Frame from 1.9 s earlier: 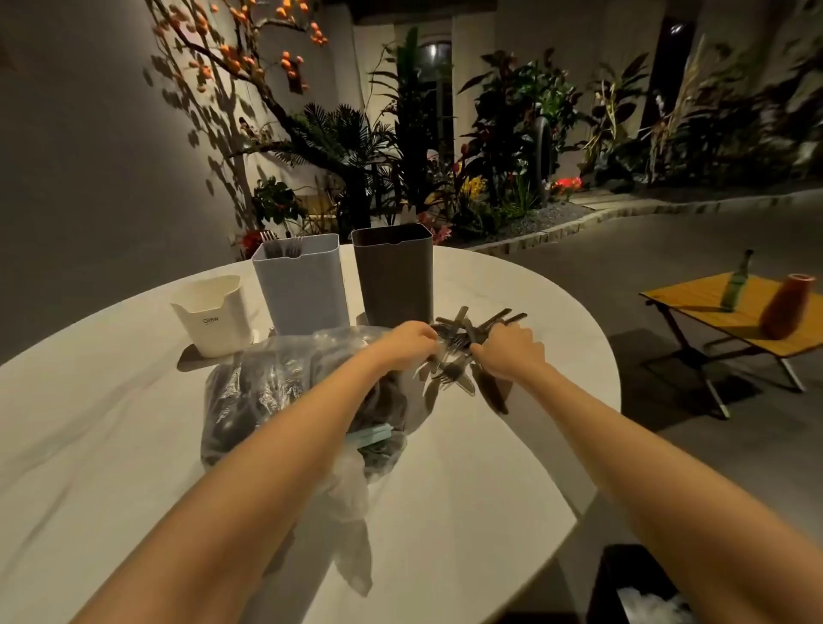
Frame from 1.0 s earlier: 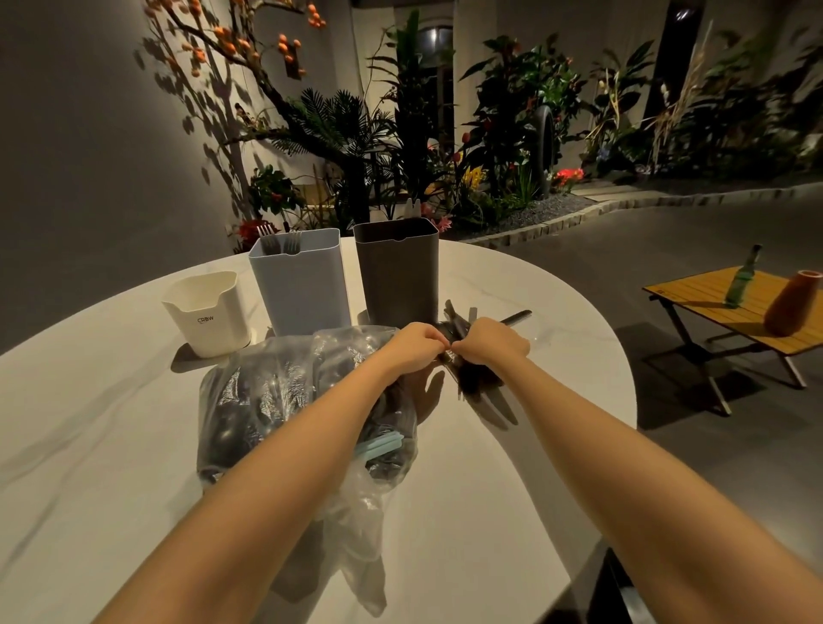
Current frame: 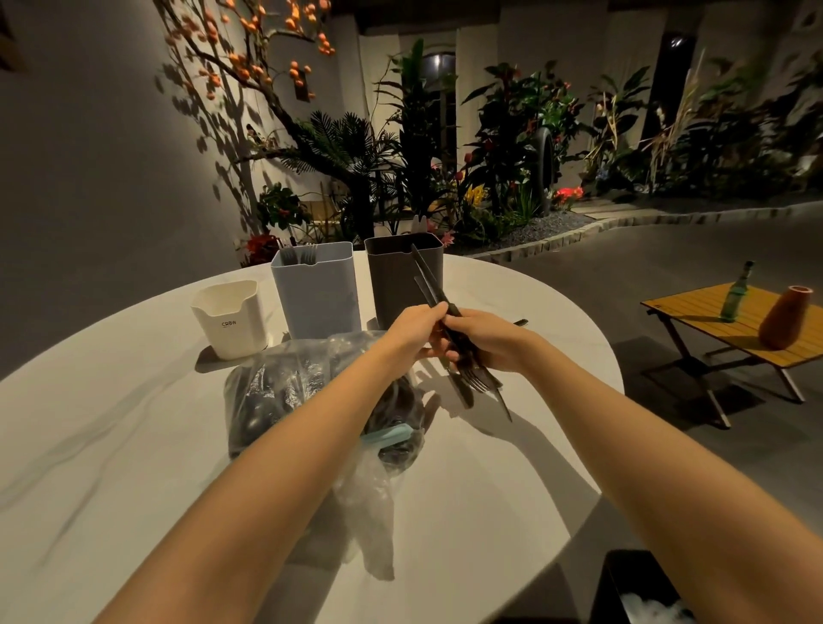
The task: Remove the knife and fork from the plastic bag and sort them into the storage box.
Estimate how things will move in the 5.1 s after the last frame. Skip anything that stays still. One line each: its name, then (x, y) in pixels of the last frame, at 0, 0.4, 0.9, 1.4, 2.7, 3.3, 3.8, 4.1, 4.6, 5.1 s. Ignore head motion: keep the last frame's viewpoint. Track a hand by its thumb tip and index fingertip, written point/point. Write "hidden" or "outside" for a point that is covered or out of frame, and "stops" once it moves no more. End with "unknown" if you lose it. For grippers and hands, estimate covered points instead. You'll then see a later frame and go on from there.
bunch of dark knives: (460, 341) (446, 343) (448, 333) (444, 341) (402, 307) (424, 323) (414, 314) (406, 319) (385, 284) (406, 279)
dark fork: (454, 337) (422, 325) (388, 333) (399, 322) (400, 326) (413, 317) (406, 309) (399, 318) (385, 275) (381, 276)
left hand: (442, 303)/(452, 321) (404, 303)/(418, 310) (384, 319)/(393, 313) (401, 307)/(410, 299) (401, 294)/(422, 295) (384, 298)/(374, 277) (390, 317)/(416, 287) (386, 327)/(395, 312) (393, 279)/(393, 297) (382, 275)/(394, 291)
right hand: (440, 317)/(434, 333) (427, 325)/(415, 342) (428, 324)/(416, 344) (421, 301)/(412, 340) (391, 322)/(395, 324) (408, 315)/(411, 331) (407, 309)/(400, 323) (406, 303)/(391, 333) (397, 279)/(385, 284) (404, 268)/(398, 279)

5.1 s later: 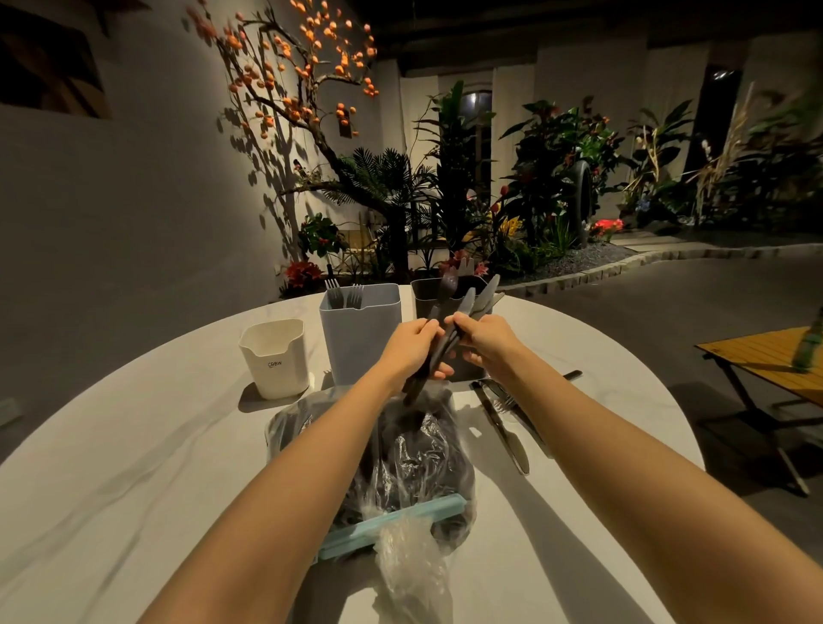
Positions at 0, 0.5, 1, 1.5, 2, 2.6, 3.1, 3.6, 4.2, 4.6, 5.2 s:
bunch of dark knives: (457, 327) (476, 311) (499, 255) hidden hidden hidden hidden hidden hidden hidden hidden
dark fork: (433, 324) (419, 308) (409, 274) (413, 274) (361, 241) hidden hidden hidden hidden hidden hidden
single dark knife: (500, 426) (500, 426) (500, 426) (500, 426) (500, 426) (500, 426) (500, 426) (500, 426) (500, 426) (500, 426) (519, 428)
left hand: (432, 321)/(444, 338) (418, 310)/(428, 330) (406, 282)/(417, 296) (408, 280)/(422, 292) (361, 242)/(361, 245) (389, 285)/(382, 282) (436, 290)/(439, 298) (494, 371)/(496, 378) (479, 400)/(481, 400) (475, 393)/(474, 395) (476, 397)/(468, 392)
right hand: (454, 314)/(449, 327) (461, 307)/(447, 319) (484, 250)/(469, 267) (450, 281)/(467, 269) (432, 253)/(421, 267) (429, 265)/(414, 280) (446, 296)/(441, 301) (510, 356)/(497, 363) (502, 394)/(515, 387) (480, 414)/(506, 391) (493, 424)/(488, 385)

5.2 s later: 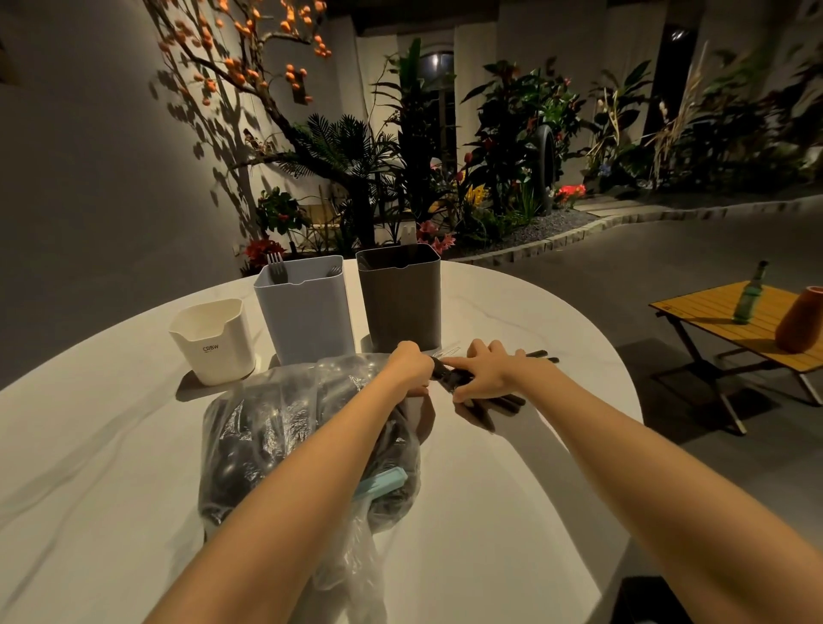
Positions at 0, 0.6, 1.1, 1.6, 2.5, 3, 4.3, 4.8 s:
single dark knife: (473, 396) (503, 374) (503, 366) (501, 350) (406, 328) (389, 326) (358, 320) (361, 319)
bunch of dark forks and spoon: (484, 381) (489, 379) (486, 372) (480, 350) (420, 324) (414, 316) (409, 329) (403, 325)
clear plastic spoon: hidden hidden hidden (435, 359) hidden hidden (387, 301) (392, 314)
left hand: (428, 369)/(421, 364) (433, 375)/(442, 359) (423, 363)/(423, 344) (393, 333)/(397, 327) (393, 312)/(406, 327) (344, 322)/(341, 292) (381, 283)/(388, 303) (367, 289)/(387, 294)
right hand: (446, 394)/(442, 356) (463, 385)/(474, 364) (470, 377)/(472, 364) (463, 356)/(466, 345) (393, 328)/(405, 348) (390, 328)/(395, 341) (374, 302)/(379, 330) (374, 320)/(387, 346)

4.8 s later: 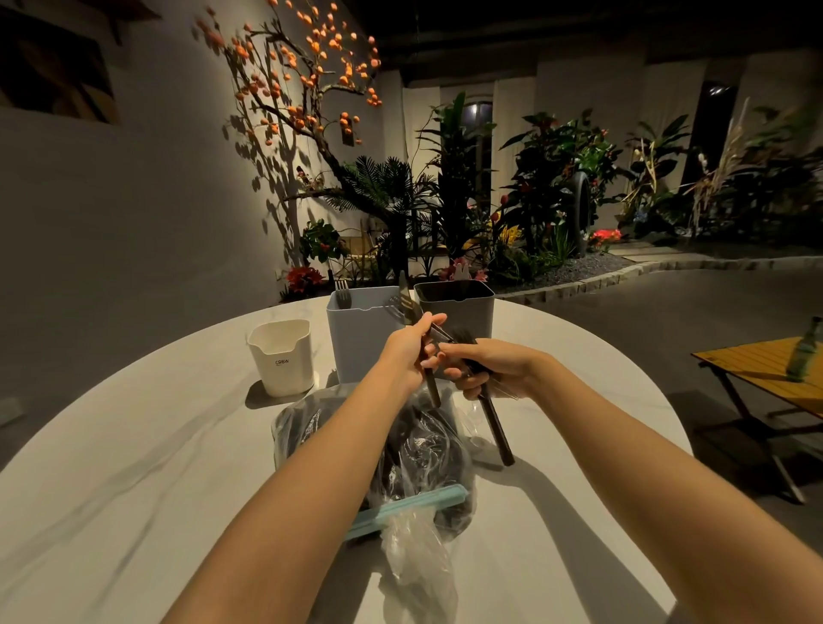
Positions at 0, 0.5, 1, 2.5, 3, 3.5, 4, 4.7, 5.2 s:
single dark knife: (422, 345) (423, 349) (438, 356) (431, 363) (442, 359) (460, 313) (509, 281) hidden hidden
bunch of dark forks and spoon: (457, 354) (444, 362) (438, 347) (424, 355) (440, 366) (429, 365) (420, 332) (388, 294) (342, 264)
clear plastic spoon: (453, 342) (457, 354) (460, 334) (462, 325) (466, 304) (475, 300) (522, 280) (424, 285) (414, 271)
left hand: (428, 318)/(446, 323) (425, 323)/(438, 336) (469, 320)/(465, 344) (428, 339)/(436, 352) (451, 344)/(448, 360) (460, 346)/(449, 354) (432, 312)/(430, 329) (390, 277)/(394, 288) (334, 251)/(348, 255)
right hand: (436, 346)/(447, 371) (445, 364)/(461, 366) (460, 353)/(465, 331) (442, 325)/(440, 335) (451, 310)/(457, 323) (459, 303)/(464, 315) (515, 278)/(510, 279) (418, 282)/(407, 299) (410, 259)/(396, 286)

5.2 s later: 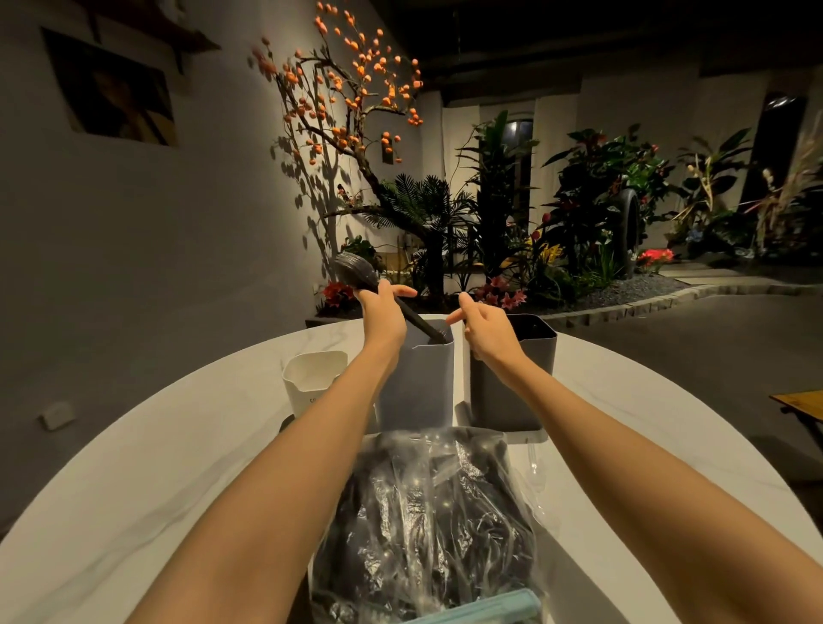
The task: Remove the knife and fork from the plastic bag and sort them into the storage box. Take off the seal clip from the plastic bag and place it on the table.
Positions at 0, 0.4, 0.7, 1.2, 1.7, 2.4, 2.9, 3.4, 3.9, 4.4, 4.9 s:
bunch of dark forks and spoon: (386, 296) (406, 297) (423, 323) (431, 326) (439, 330) stops
clear plastic spoon: (465, 306) (467, 315) (472, 335) (461, 333) (423, 343) (394, 373) (384, 381) (289, 348) hidden hidden hidden
left hand: (378, 282)/(393, 286) (413, 306)/(418, 314) (428, 330)/(421, 315) (434, 320)/(442, 338) (414, 353)/(417, 362) (394, 374)/(402, 381) (370, 374)/(371, 384) (290, 338)/(294, 345) (321, 344)/(324, 350) (388, 354)/(398, 387) (513, 411)/(522, 462)
right hand: (462, 293)/(445, 323) (458, 306)/(445, 328) (461, 311)/(450, 330) (456, 304)/(438, 326) (434, 340)/(447, 353) (397, 361)/(402, 358) (403, 373)/(384, 371) (388, 375)/(374, 379) (380, 386)/(365, 391) (406, 375)/(402, 388) (519, 415)/(511, 444)

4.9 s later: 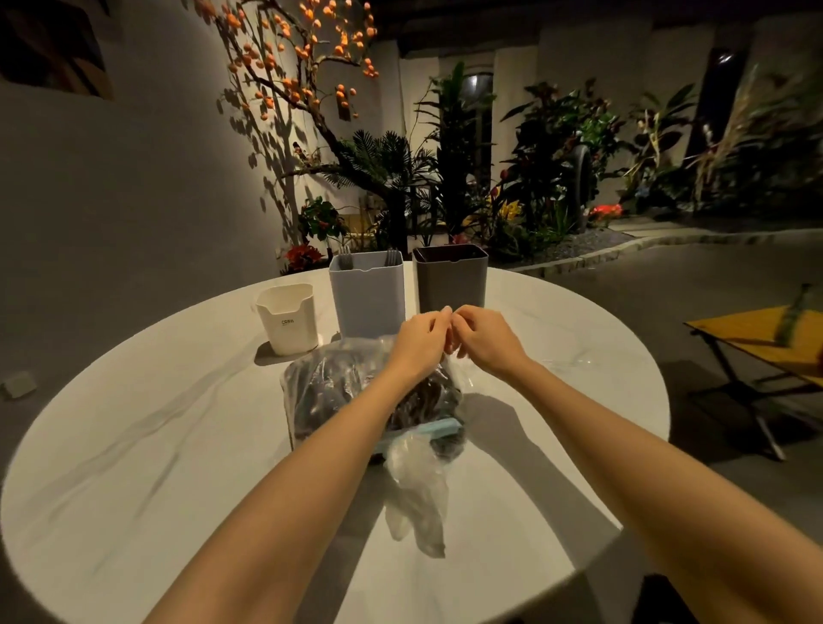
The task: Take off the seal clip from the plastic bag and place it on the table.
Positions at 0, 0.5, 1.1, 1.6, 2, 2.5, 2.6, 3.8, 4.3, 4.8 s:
clear plastic utensil: (585, 359) (565, 367) (542, 376) (515, 386) (541, 350) (521, 327) (513, 319) (393, 313) (391, 318) (365, 311)
small clear plastic spoon: (465, 376) (465, 376) (465, 376) (465, 376) (501, 390) (495, 326) (492, 317) (390, 319) (389, 323) (365, 320)
left hand: (447, 307)/(454, 343) (479, 350)/(486, 359) (474, 371)/(478, 355) (462, 375)/(468, 366) (473, 368)/(484, 366) (485, 334)/(487, 334) (478, 327)/(482, 327) (377, 326)/(388, 324) (385, 312)/(398, 337) (352, 279)/(379, 322)
right hand: (453, 312)/(448, 335) (534, 352)/(534, 336) (540, 370)/(532, 371) (518, 369)/(514, 371) (542, 339)/(533, 339) (534, 335)/(522, 341) (516, 324)/(508, 330) (399, 306)/(400, 307) (383, 325)/(402, 325) (358, 313)/(368, 312)

